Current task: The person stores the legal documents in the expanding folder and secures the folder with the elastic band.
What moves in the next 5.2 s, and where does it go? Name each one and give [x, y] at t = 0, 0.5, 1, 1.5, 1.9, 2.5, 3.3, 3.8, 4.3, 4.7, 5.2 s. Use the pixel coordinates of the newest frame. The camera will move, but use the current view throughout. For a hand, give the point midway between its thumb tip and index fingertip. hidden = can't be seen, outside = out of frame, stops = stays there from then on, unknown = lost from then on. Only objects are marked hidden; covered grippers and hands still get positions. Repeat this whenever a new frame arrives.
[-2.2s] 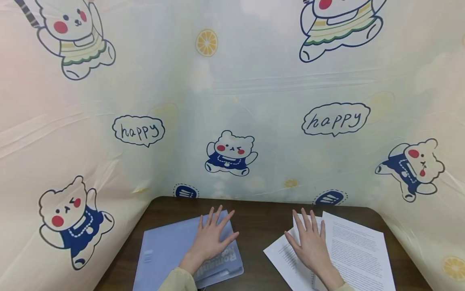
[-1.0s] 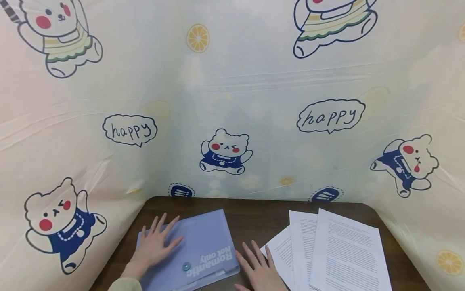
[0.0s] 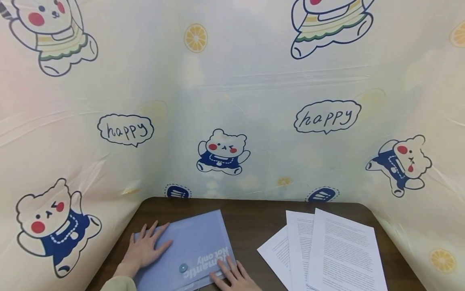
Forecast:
blue expanding folder: [180, 253] [181, 254] [181, 255] [183, 257] [186, 259] [190, 260] [192, 260] [194, 262] [197, 263] [199, 264] [201, 264]
left hand: [163, 232] [165, 234] [168, 236] [169, 239] [170, 243] [170, 247] [170, 253] [170, 260] [172, 271] [175, 278] [179, 282]
right hand: [205, 290] outside outside [215, 290] [220, 282] [222, 270] [217, 261] [216, 259] [215, 253] [214, 249] [214, 246]

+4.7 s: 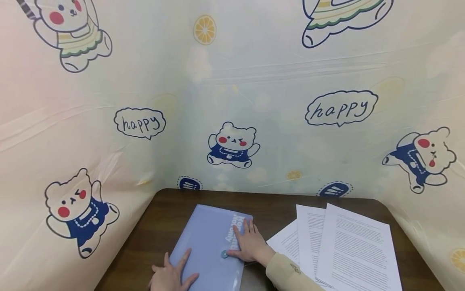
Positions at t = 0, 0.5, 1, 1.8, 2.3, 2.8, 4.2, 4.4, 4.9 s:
blue expanding folder: [209, 253] [211, 253] [214, 251] [215, 252] [221, 253] [228, 253] [233, 253] stops
left hand: [186, 265] [190, 268] [193, 270] [194, 271] [199, 272] [206, 273] [259, 220] [262, 221] [264, 232]
right hand: [223, 240] [223, 236] [223, 232] [227, 258] [240, 281] [249, 285] [254, 284] stops

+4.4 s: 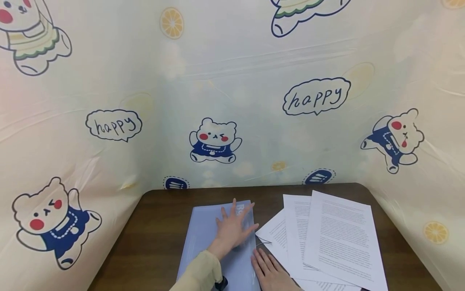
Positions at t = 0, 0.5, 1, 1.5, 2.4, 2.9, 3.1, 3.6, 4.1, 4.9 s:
left hand: [249, 215] [251, 225] [247, 224] [241, 221] [229, 214] [219, 207] [216, 206] [210, 206] [204, 204] [197, 205]

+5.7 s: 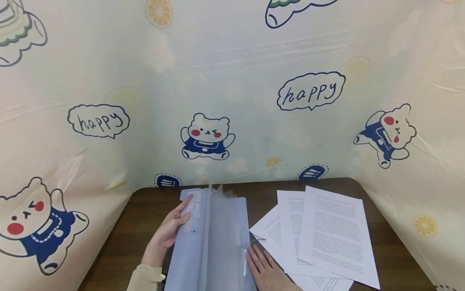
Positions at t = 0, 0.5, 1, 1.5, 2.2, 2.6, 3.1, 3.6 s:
right hand: [237, 274] [250, 254] [271, 229] [286, 220] [315, 215] [330, 216] [351, 223] [358, 228]

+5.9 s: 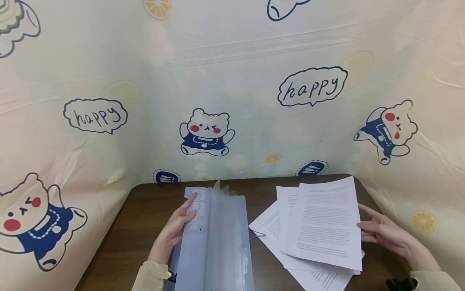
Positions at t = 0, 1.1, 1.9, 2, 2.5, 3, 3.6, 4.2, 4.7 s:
white printed document: [325, 222] [297, 211] [271, 232] [269, 233] [256, 233] [252, 231] [241, 236] [237, 237] [229, 240]
right hand: [353, 215] [325, 199] [297, 210] [294, 211] [277, 211] [271, 206] [262, 213] [256, 217] [243, 222]

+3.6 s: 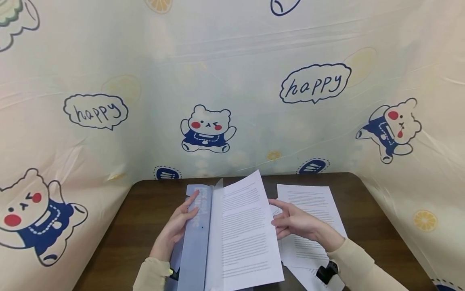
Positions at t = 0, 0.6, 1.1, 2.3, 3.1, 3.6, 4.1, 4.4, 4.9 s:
white printed document: [242, 234] [237, 235] [230, 238] [222, 241] stops
right hand: [262, 211] [257, 214] [243, 219] [229, 229] [225, 242] [227, 256] [227, 256] [230, 253] [244, 245]

